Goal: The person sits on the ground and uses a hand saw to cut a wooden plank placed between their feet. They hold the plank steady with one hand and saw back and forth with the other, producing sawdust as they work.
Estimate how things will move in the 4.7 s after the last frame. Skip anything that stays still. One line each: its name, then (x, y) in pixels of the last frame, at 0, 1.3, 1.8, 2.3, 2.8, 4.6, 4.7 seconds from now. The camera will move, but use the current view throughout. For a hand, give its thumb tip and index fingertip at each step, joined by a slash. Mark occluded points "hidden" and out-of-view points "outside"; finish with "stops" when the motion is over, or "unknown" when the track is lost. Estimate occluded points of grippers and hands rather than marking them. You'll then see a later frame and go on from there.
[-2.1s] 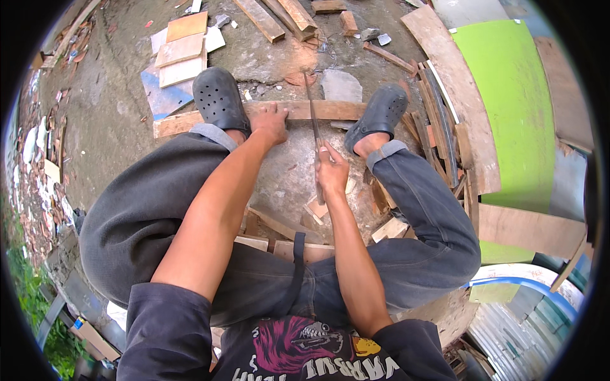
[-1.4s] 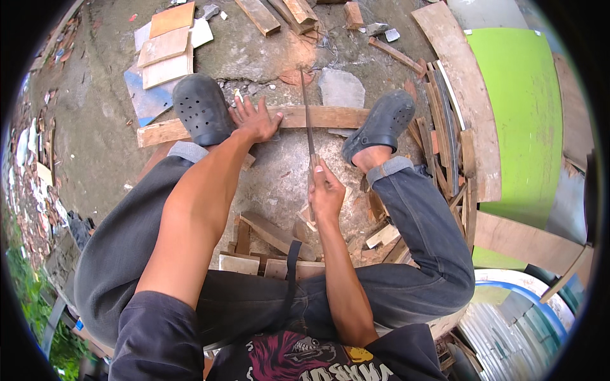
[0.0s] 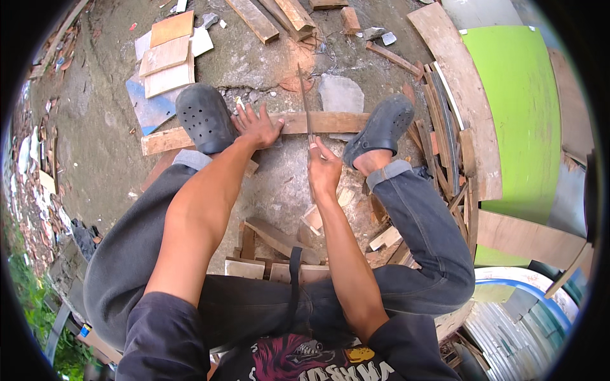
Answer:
hand saw with wooden handle: (309, 126) (311, 174) (304, 142) (323, 199) (370, 236) (344, 213) (346, 213)
long wooden plank: (259, 126) (260, 124) (262, 121) (272, 121) (272, 123) (258, 127) (261, 126)
left hand: (281, 120)/(257, 104) (273, 118)/(251, 101) (274, 117)/(252, 99) (282, 142)/(277, 110) (282, 178)/(270, 168) (287, 131)/(279, 104) (286, 132)/(276, 103)
right hand: (313, 152)/(317, 148) (317, 198)/(319, 188) (307, 149)/(310, 140) (332, 225)/(334, 208) (362, 267)/(371, 240) (352, 258)/(358, 235) (353, 258)/(359, 236)

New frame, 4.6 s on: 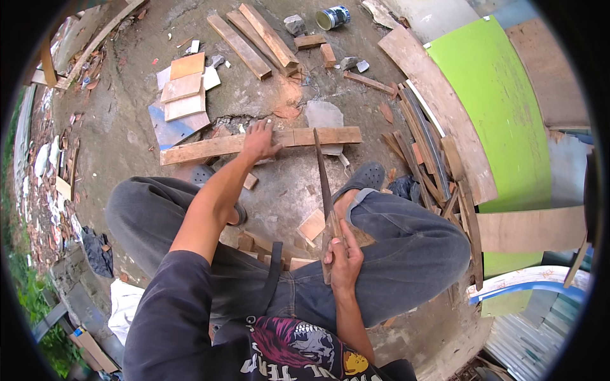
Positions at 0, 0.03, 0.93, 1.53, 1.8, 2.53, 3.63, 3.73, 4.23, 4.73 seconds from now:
hand saw with wooden handle: (326, 198) (328, 198) (321, 191) (310, 193) (320, 195) (312, 193) (305, 158) (304, 162) (300, 169) (302, 174)
left hand: (284, 146)/(277, 124) (283, 147)/(275, 124) (272, 142)/(275, 129) (261, 142)/(274, 125) (264, 141)/(276, 129) (275, 136)/(279, 125) (283, 143)/(274, 135) (287, 138)/(275, 135) stops
right hand: (335, 239)/(341, 221) (336, 239)/(342, 222) (329, 236)/(335, 218) (317, 233)/(325, 213) (326, 236)/(332, 217) (336, 246)/(343, 224) (310, 188)/(316, 177) (308, 191)/(314, 180) (299, 201)/(305, 190) (302, 215)/(307, 203)

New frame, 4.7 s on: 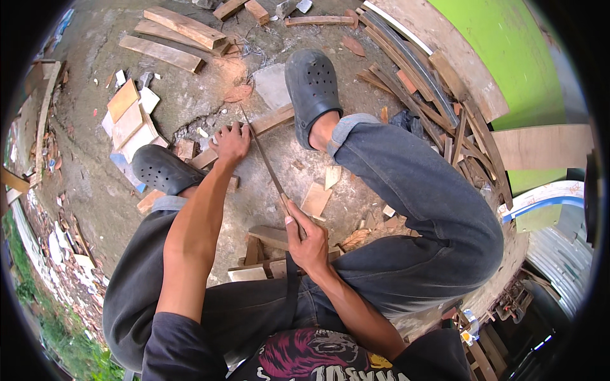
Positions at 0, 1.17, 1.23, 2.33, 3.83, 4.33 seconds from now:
hand saw with wooden handle: (272, 173) (261, 165) (258, 154) (253, 142) (260, 157) (254, 145)
left hand: (245, 126)/(236, 125) (237, 118)/(229, 123) (244, 113)/(237, 118) (247, 135)/(242, 122) (250, 138)/(242, 128) (259, 166)/(236, 122)
right hand: (288, 220)/(291, 202) (274, 196)/(276, 178) (273, 180)/(276, 162) (274, 170)/(275, 152) (280, 186)/(283, 167) (276, 171)/(276, 155)

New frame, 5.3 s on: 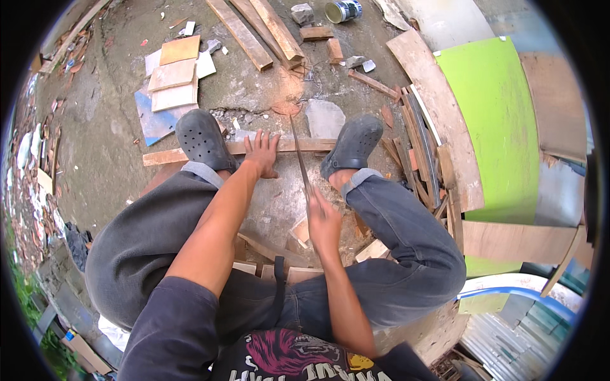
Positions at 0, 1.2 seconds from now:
hand saw with wooden handle: (303, 171) (302, 153)

